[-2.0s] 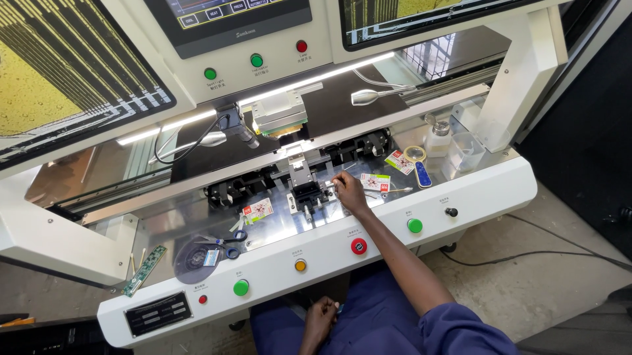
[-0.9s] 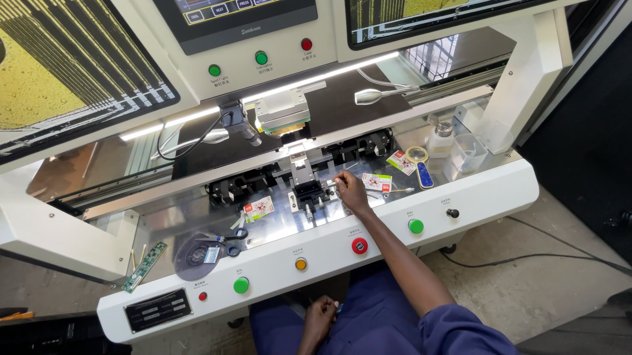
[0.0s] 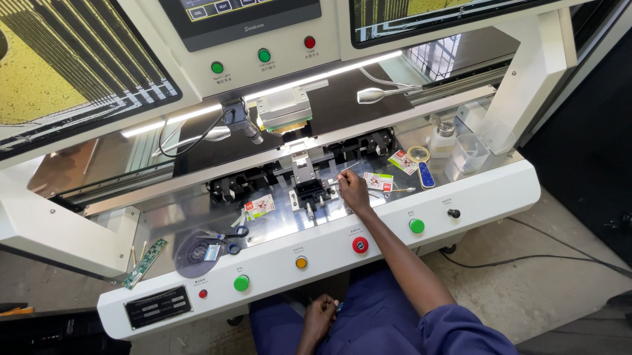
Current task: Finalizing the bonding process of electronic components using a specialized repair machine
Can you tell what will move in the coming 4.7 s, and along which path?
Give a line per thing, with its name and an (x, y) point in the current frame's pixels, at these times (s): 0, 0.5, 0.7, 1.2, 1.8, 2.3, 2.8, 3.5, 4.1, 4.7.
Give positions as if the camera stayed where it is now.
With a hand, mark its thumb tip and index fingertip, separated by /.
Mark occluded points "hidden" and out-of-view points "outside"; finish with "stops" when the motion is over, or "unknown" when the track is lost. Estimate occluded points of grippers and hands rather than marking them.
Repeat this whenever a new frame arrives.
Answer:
left hand: (338, 300)/(334, 310) (338, 302)/(335, 311) (337, 302)/(335, 311) (337, 302)/(334, 311) (288, 277)/(272, 259) (277, 278)/(248, 266) (311, 309)/(312, 296) (352, 331)/(346, 330) (352, 332)/(342, 333) (349, 331)/(341, 334)
right hand: (339, 175)/(338, 181) (343, 161)/(339, 165) (316, 110)/(310, 104) (294, 79)/(284, 40) (392, 242)/(400, 220) (389, 240)/(407, 216) (372, 292)/(364, 282) (344, 325)/(330, 314) stops

